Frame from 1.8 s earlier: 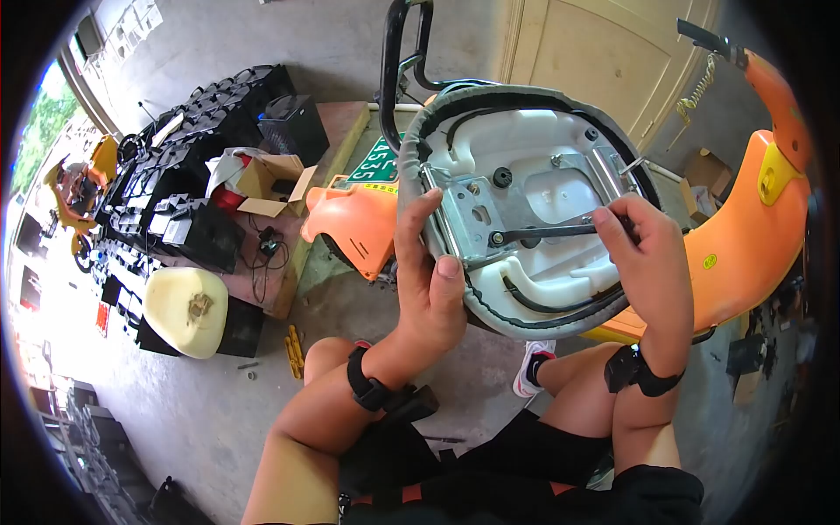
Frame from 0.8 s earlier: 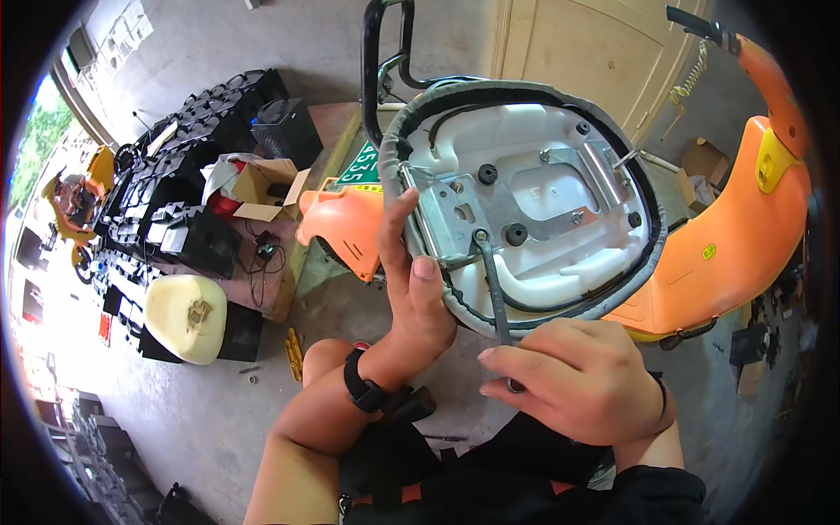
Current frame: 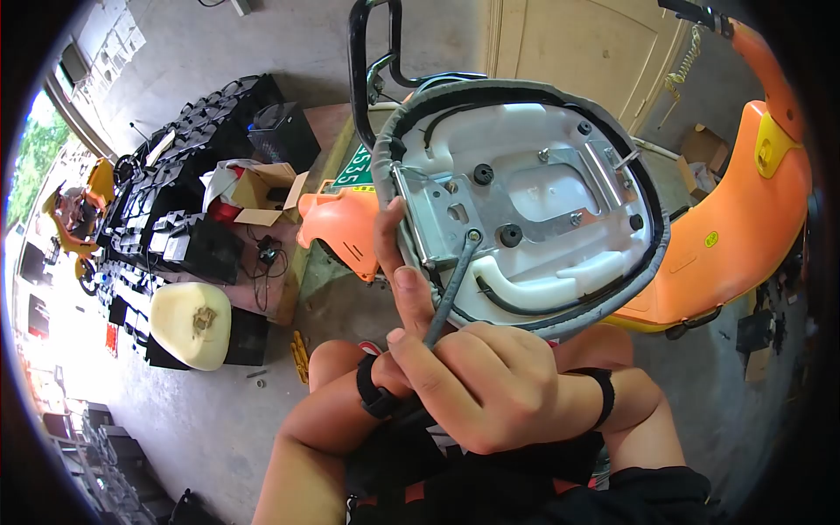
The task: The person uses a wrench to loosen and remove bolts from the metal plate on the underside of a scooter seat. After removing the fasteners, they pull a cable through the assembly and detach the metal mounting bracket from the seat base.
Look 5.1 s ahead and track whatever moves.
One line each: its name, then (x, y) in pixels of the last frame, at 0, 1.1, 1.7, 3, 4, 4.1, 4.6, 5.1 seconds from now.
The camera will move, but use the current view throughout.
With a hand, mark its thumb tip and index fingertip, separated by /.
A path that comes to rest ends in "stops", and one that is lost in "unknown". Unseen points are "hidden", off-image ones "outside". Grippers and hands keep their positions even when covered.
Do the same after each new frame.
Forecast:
grey scooter seat with white base and metal plate: (520, 207) (510, 217) (496, 192) (491, 183) (498, 184) (498, 184) (496, 187) (505, 187)
dark metal ring wrench: (446, 304) (453, 338) (461, 319) (543, 205) (530, 193) (529, 193) (546, 246) (477, 288)
left hand: (402, 288)/(402, 202) (450, 242)/(435, 199) (455, 248)/(433, 204) (405, 220)/(412, 185) (423, 232)/(417, 194) (423, 232)/(416, 195) (419, 225)/(415, 191) (406, 225)/(420, 188)
right hand: (413, 362)/(407, 334) (413, 412)/(425, 403) (430, 401)/(433, 389) (588, 233)/(579, 217) (561, 169)/(563, 177) (559, 171)/(563, 177) (574, 258)/(586, 245) (471, 359)/(458, 335)

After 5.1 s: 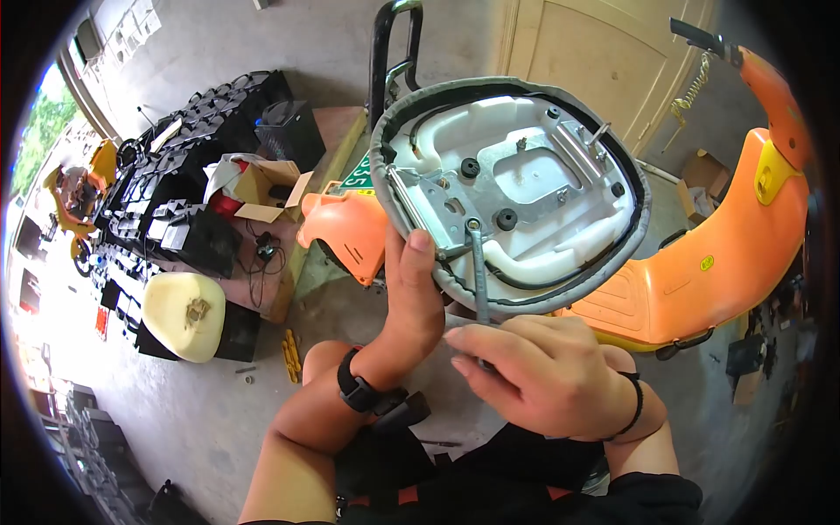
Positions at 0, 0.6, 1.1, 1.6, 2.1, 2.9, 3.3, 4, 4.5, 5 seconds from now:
grey scooter seat with white base and metal plate: (511, 197) (510, 190) (480, 175) (478, 178) (480, 179) (473, 179) (472, 180) (478, 178) stops
dark metal ring wrench: (480, 291) (444, 288) (471, 262) (530, 224) (519, 196) (523, 197) (521, 250) (483, 270) (547, 213) (519, 185)
left hand: (414, 227)/(427, 193) (396, 231)/(421, 207) (410, 230)/(408, 202) (413, 241)/(415, 216) (406, 238)/(402, 204) (409, 235)/(410, 210) (410, 235)/(409, 206) (412, 236)/(404, 195) (419, 236)/(413, 203) (409, 236)/(399, 196)
right hand: (471, 361)/(461, 335) (428, 345)/(411, 322) (457, 349)/(488, 343) (596, 204)/(583, 195) (570, 142)/(560, 169) (559, 160)/(573, 178) (546, 276)/(567, 273) (477, 324)/(479, 283) (585, 223)/(572, 212) (554, 135)/(532, 157)

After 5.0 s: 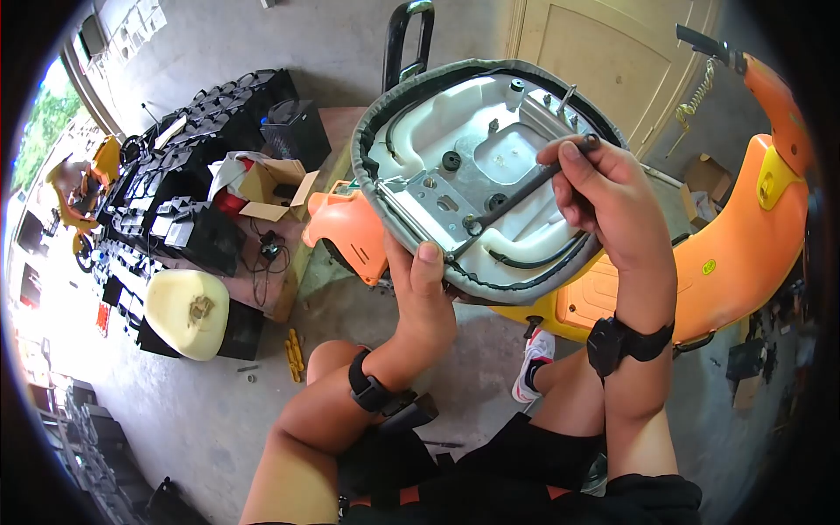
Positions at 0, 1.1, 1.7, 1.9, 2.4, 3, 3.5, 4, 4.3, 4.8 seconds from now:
dark metal ring wrench: (529, 188) (536, 206) (492, 279) (496, 277) (499, 276) (493, 275) (491, 277) (498, 277) (481, 281) (501, 266)
right hand: (564, 140)/(542, 161) (573, 181)/(587, 196) (494, 344)/(498, 315) (499, 333)/(503, 296) (503, 312)/(496, 269) (472, 324)/(474, 275) (500, 330)/(457, 314) (504, 325)/(471, 325) (478, 340)/(455, 334) (487, 335)/(490, 306)

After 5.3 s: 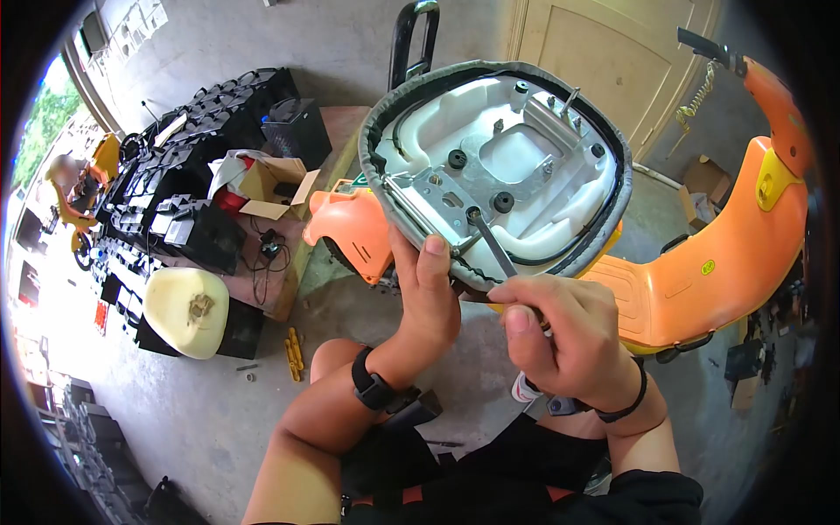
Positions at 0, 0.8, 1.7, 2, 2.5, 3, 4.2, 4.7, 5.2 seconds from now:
dark metal ring wrench: (507, 265) (581, 196) (526, 177) (521, 174) (537, 197) (534, 250) (494, 239) (545, 201) (530, 179)
right hand: (507, 309)/(510, 294) (644, 152)/(597, 162) (552, 138)/(542, 145) (539, 144)/(550, 127) (569, 166)/(594, 186) (553, 294)/(595, 297) (504, 307)/(486, 258) (571, 191)/(565, 181) (555, 147)/(552, 161)

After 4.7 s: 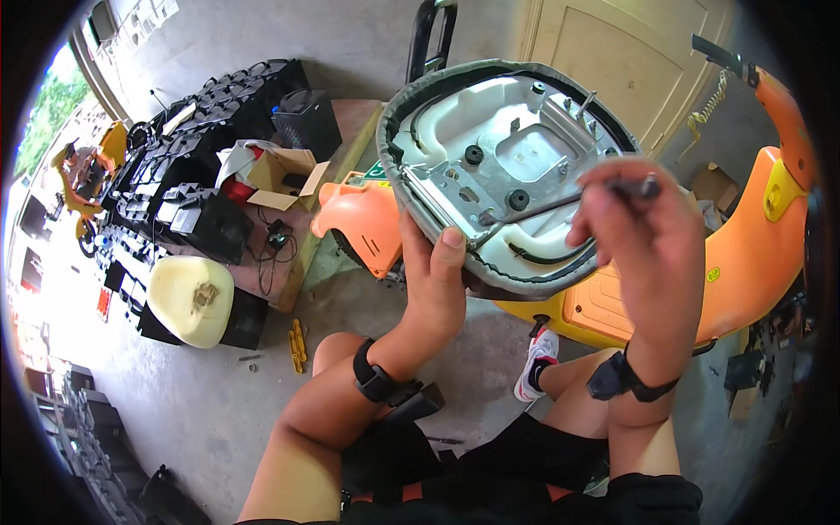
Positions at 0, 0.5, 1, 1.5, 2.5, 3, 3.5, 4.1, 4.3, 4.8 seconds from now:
grey scooter seat with white base and metal plate: (509, 179) (511, 178) (507, 173) (503, 176) (520, 178) (531, 189) (525, 190) (536, 186) (544, 183) (547, 178)
dark metal ring wrench: (563, 201) (545, 179) (539, 178) (549, 212) (527, 276) (480, 291) (480, 290) (581, 276) (588, 273) (584, 279)
left hand: (450, 219)/(429, 185) (451, 221)/(429, 185) (450, 227)/(428, 194) (449, 224)/(434, 194) (399, 229)/(429, 206) (399, 240)/(441, 215) (405, 236)/(436, 210) (408, 209)/(447, 208) (425, 200)/(486, 217) (452, 185)/(492, 218)
right hand: (589, 192)/(583, 181) (571, 148)/(567, 162) (555, 152)/(568, 146) (589, 198)/(617, 216) (529, 340)/(567, 341) (457, 350)/(499, 359) (456, 338)/(510, 356) (591, 303)/(618, 322) (605, 300)/(624, 320) (596, 315)/(611, 327)

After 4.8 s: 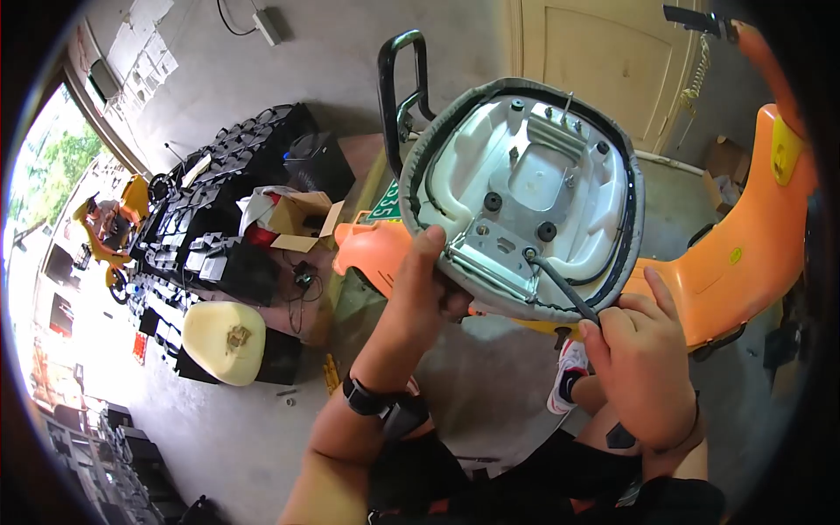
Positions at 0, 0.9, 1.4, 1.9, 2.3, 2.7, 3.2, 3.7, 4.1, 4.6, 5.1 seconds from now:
grey scooter seat with white base and metal plate: (522, 198) (516, 190) (515, 192) (515, 194) (517, 194) (510, 188) (515, 191) (508, 192) (512, 193) (527, 194) (537, 171)
dark metal ring wrench: (571, 294) (587, 278) (576, 288) (584, 280) (591, 277) (579, 281) (591, 268) (580, 268) (579, 270) (599, 262) (572, 248)
left hand: (427, 223)/(478, 246) (441, 276)/(491, 272) (430, 274)/(480, 264) (441, 266)/(489, 264) (445, 265)/(495, 266) (446, 259)/(489, 260) (447, 250)/(492, 254) (437, 236)/(473, 236) (432, 234)/(464, 230) (424, 266)/(405, 251) (505, 234)/(480, 223)
right hand: (587, 328)/(604, 339) (574, 308)/(625, 295) (578, 309)/(597, 283) (610, 285)/(614, 273) (615, 279)/(619, 263) (607, 289)/(612, 274) (615, 264)/(617, 249) (602, 268)/(605, 257) (596, 277)/(598, 268) (587, 293)/(618, 254) (578, 283)/(589, 276)

